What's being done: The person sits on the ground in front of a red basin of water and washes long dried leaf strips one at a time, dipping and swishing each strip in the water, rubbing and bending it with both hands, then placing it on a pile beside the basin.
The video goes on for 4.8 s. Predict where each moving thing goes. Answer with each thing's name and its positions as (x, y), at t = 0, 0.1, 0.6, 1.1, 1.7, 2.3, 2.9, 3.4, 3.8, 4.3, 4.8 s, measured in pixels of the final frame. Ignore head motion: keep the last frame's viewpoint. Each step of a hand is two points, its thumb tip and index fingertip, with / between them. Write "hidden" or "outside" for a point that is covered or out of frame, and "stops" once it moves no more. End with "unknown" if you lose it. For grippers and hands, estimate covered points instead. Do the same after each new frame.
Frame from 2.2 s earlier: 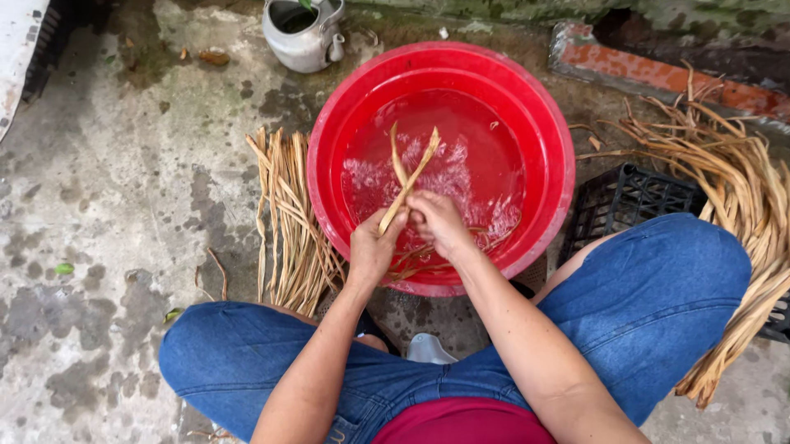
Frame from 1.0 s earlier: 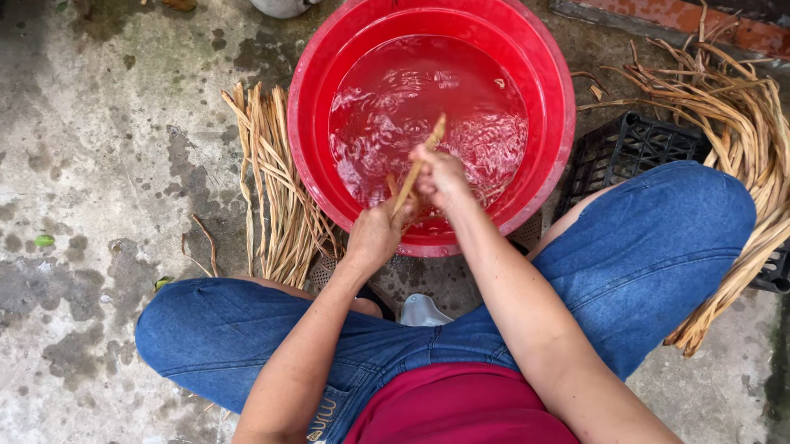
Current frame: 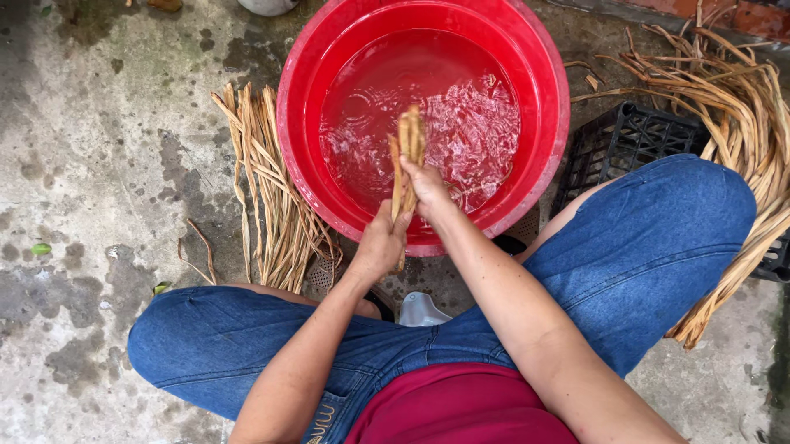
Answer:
bunch of dried leaf strips: (405, 185) (412, 191) (391, 181) (405, 199) (429, 204) (420, 193) (412, 167) (413, 161) (469, 79) (392, 147) (402, 119)
left hand: (406, 212)/(404, 207) (412, 216)/(411, 202) (395, 204)/(396, 208) (389, 220)/(396, 221) (419, 229)/(418, 231) (412, 216)/(407, 244) (394, 194)/(394, 201) (395, 187)/(396, 180) (352, 169)/(339, 149) (397, 202)/(394, 193) (359, 162)/(376, 177)
right hand: (395, 155)/(395, 167) (426, 143)/(411, 156) (375, 161)/(369, 160) (488, 103)/(453, 116) (448, 126)/(432, 137) (423, 135)/(425, 148) (435, 118)/(421, 129) (427, 123)/(411, 114) (525, 40)/(521, 38) (389, 186)/(387, 180) (373, 165)/(372, 162)

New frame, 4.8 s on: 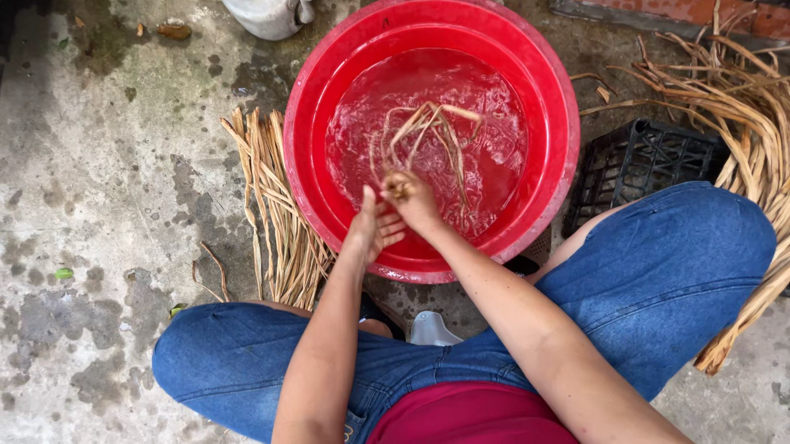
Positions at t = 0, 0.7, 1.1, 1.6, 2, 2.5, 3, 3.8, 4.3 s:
bunch of dried leaf strips: (410, 142) (340, 176) (413, 177) (337, 186) (382, 153) (373, 110) (387, 142) (333, 128) (338, 122)
left hand: (368, 186)/(385, 198) (361, 192)/(367, 193) (424, 259)/(417, 283) (262, 282)/(282, 284) (406, 227)/(413, 237) (392, 175)/(391, 154) (405, 199)/(402, 190) (285, 222)/(302, 220) (333, 145)/(370, 149)
right hand: (382, 189)/(381, 185) (386, 200)/(388, 156) (410, 170)/(402, 176) (532, 82)/(503, 91) (372, 173)/(371, 172) (414, 167)/(411, 171) (419, 167)/(419, 166) (484, 118)/(471, 130) (369, 209)/(380, 209)

